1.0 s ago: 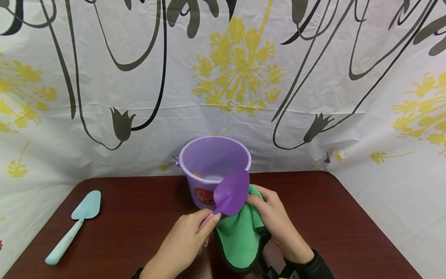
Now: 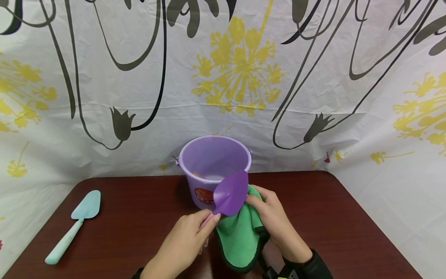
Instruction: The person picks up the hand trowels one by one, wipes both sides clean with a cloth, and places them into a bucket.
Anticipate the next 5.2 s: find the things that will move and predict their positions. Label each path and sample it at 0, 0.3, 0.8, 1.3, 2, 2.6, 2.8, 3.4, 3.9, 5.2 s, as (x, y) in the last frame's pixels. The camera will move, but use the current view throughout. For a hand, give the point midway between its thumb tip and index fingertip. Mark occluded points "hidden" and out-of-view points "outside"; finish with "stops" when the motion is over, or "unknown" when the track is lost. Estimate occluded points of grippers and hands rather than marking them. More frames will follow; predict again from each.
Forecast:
purple trowel with pink handle: (224, 202) (224, 202) (223, 202) (223, 202) (223, 202) (223, 203) (224, 203) (223, 202) (220, 201) (215, 197)
green cloth with dark edging: (241, 229) (241, 230) (241, 230) (241, 230) (243, 225) (252, 215) (257, 212) (253, 213) (246, 218) (225, 236)
left hand: (219, 226) (219, 226) (218, 226) (218, 226) (216, 226) (216, 227) (216, 227) (216, 227) (214, 225) (210, 220)
right hand: (243, 196) (243, 196) (243, 196) (243, 197) (247, 190) (258, 182) (263, 180) (260, 181) (255, 181) (227, 207)

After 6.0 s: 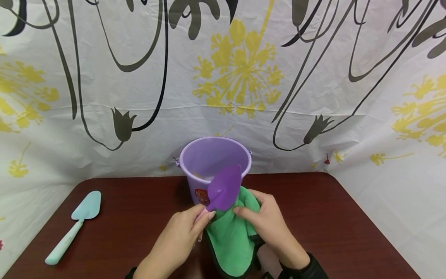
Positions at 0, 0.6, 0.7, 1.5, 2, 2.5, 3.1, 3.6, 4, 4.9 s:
purple trowel with pink handle: (217, 198) (221, 202) (222, 203) (225, 205) (226, 206) (230, 211) (229, 210) stops
green cloth with dark edging: (233, 230) (254, 212) (257, 210) (252, 211) (250, 213) (234, 233) (231, 234) (240, 225) (250, 212) (238, 226)
left hand: (212, 222) (214, 226) (215, 227) (218, 229) (219, 230) (222, 233) (220, 230) stops
right hand: (236, 204) (259, 188) (263, 187) (258, 185) (255, 188) (241, 208) (234, 208) (244, 191) (255, 185) (244, 193)

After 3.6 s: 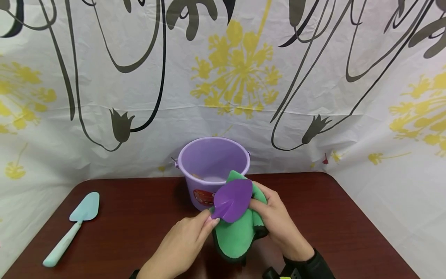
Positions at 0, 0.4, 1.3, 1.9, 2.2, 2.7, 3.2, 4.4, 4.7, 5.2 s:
purple trowel with pink handle: (224, 208) (223, 208) (225, 210) (223, 209) (224, 209) (221, 206) (218, 205) (216, 207) (214, 207) (211, 195)
green cloth with dark edging: (238, 225) (248, 212) (236, 226) (226, 231) (227, 230) (242, 217) (249, 202) (246, 191) (239, 194) (221, 209)
left hand: (215, 229) (213, 228) (216, 229) (215, 229) (215, 228) (212, 227) (209, 226) (208, 225) (207, 224) (202, 220)
right hand: (242, 191) (254, 185) (243, 193) (232, 205) (235, 203) (248, 186) (255, 185) (242, 195) (235, 201) (216, 215)

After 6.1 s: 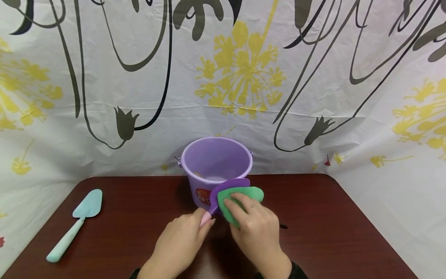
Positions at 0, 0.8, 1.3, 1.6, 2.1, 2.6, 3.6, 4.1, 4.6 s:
purple trowel with pink handle: (215, 203) (222, 209) (217, 206) (213, 197) (213, 195) (213, 202) (221, 212) (215, 212) (220, 194)
green cloth with dark edging: (236, 201) (252, 191) (242, 195) (228, 205) (224, 206) (234, 199) (247, 192) (237, 200) (227, 210)
left hand: (210, 226) (213, 230) (208, 227) (204, 220) (203, 218) (206, 222) (211, 231) (207, 230) (206, 227)
right hand: (230, 205) (253, 189) (238, 202) (222, 212) (216, 215) (230, 205) (243, 195) (229, 207) (217, 218)

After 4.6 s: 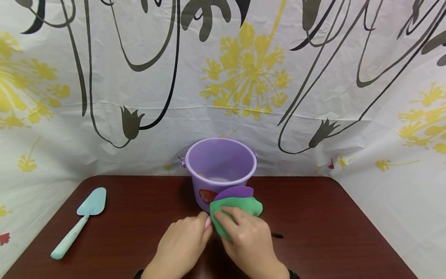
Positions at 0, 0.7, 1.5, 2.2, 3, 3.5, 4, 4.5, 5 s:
purple trowel with pink handle: (224, 195) (219, 217) (230, 217) (224, 219) (229, 197) (222, 215) (227, 215) (224, 210) (219, 192)
green cloth with dark edging: (231, 211) (239, 206) (259, 201) (247, 201) (233, 213) (245, 204) (259, 203) (268, 205) (277, 201)
left hand: (210, 228) (216, 231) (218, 237) (215, 237) (211, 231) (214, 232) (216, 234) (209, 230) (206, 209)
right hand: (221, 219) (231, 211) (261, 193) (238, 206) (220, 221) (237, 209) (259, 195) (275, 188) (284, 183)

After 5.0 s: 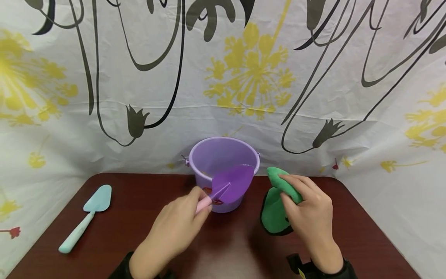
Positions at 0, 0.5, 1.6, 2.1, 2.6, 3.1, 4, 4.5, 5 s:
purple trowel with pink handle: (222, 191) (225, 161) (220, 161) (222, 169) (222, 176) stops
green cloth with dark edging: (279, 201) (280, 201) (275, 204) (274, 204) (274, 203) (273, 204) (272, 204) (270, 205) (265, 208)
left hand: (210, 208) (211, 173) (212, 158) (217, 167) (215, 175) (212, 173) (214, 144) (158, 173) (102, 225)
right hand: (287, 183) (288, 183) (282, 187) (280, 187) (280, 187) (279, 188) (279, 187) (277, 186) (271, 190)

